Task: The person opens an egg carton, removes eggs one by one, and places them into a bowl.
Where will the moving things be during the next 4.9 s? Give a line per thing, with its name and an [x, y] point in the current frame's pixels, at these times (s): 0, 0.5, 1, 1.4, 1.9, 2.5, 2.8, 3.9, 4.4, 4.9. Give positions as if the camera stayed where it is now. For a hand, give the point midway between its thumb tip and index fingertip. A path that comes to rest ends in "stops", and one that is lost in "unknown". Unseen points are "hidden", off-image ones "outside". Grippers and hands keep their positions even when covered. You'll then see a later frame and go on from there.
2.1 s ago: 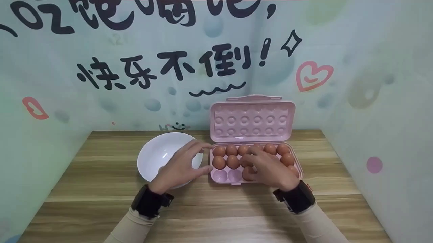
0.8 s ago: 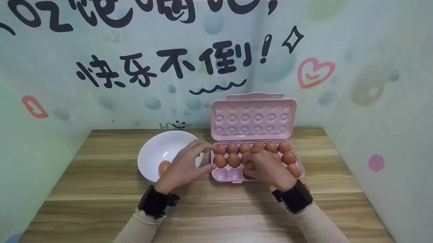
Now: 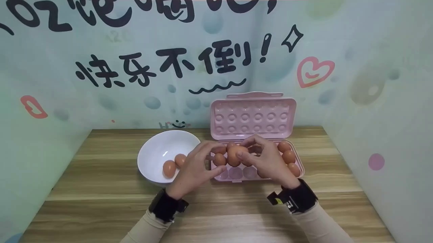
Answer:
brown egg: [237, 153] [229, 162] [223, 159] [201, 148] [174, 147] [163, 158] [161, 162] hidden hidden [165, 166]
left hand: [224, 152] [228, 158] [222, 154] [201, 144] [174, 143] [164, 154] [162, 157] [181, 149] [200, 151] [214, 158]
right hand: [237, 145] [229, 154] [236, 149] [251, 143] [252, 144] [254, 145] [253, 147] [259, 152] [260, 164] [262, 163]

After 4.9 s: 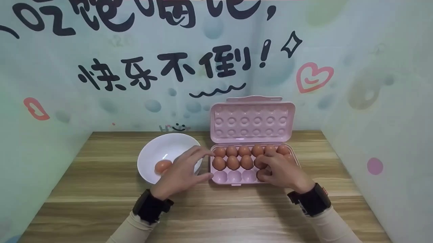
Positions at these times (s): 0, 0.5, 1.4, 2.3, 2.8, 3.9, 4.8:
brown egg: [262, 175] [262, 174] [262, 162] [240, 163] [237, 167] [188, 158] [181, 172]
left hand: [213, 160] [217, 164] [217, 162] [236, 159] [237, 162] [187, 153] [182, 167]
right hand: [261, 167] [261, 168] [256, 157] [242, 156] [238, 160] [265, 148] [266, 150]

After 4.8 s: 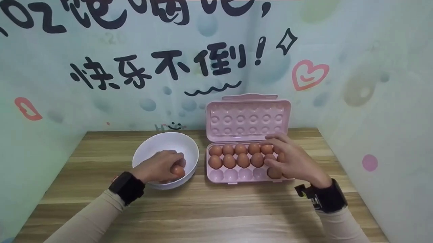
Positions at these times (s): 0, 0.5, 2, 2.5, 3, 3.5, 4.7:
brown egg: [274, 173] [274, 173] [274, 173] [273, 177] [272, 176] [272, 171] [238, 162]
left hand: [178, 166] [177, 165] [210, 157] [214, 159] [214, 159] [215, 157] [229, 159]
right hand: [262, 148] [262, 149] [270, 167] [271, 170] [272, 169] [272, 166] [240, 156]

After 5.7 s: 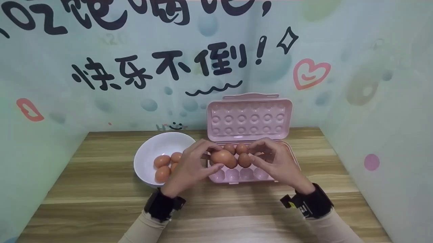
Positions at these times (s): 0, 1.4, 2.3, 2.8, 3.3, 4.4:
brown egg: [221, 157] [152, 166] [153, 173] stops
left hand: [220, 153] [153, 162] [159, 167] [168, 157] [192, 157] [209, 163]
right hand: [248, 150] [277, 150] [278, 152] [281, 159] [283, 163] [285, 166]

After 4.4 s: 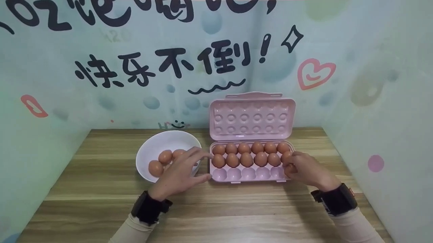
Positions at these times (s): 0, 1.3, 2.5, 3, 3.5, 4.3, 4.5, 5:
brown egg: [290, 170] [263, 155] [223, 165] [205, 156] [181, 159] [176, 171] stops
left hand: [211, 162] [210, 154] [221, 160] [204, 152] [181, 156] [179, 167] stops
right hand: [287, 166] [262, 148] [224, 158] [232, 151] [245, 140] [252, 135] stops

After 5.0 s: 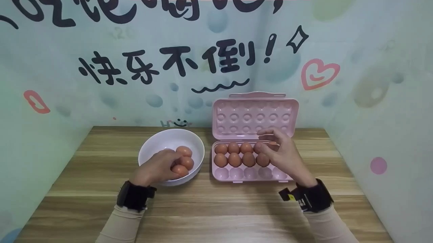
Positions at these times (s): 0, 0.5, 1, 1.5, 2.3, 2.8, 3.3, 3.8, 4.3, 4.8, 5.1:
brown egg: [221, 160] [221, 160] [221, 160] [221, 160] [219, 161] [219, 160] [222, 150] [225, 150] [222, 152] [217, 159] [216, 160]
left hand: [183, 165] [185, 162] [187, 151] [191, 146] [192, 146] [192, 146] [192, 143] [199, 145] [208, 150] [216, 155] [214, 156]
right hand: [256, 135] [256, 135] [248, 141] [226, 150] [218, 158] [217, 156] [223, 146] [227, 145] [225, 148] [220, 152] [219, 154]

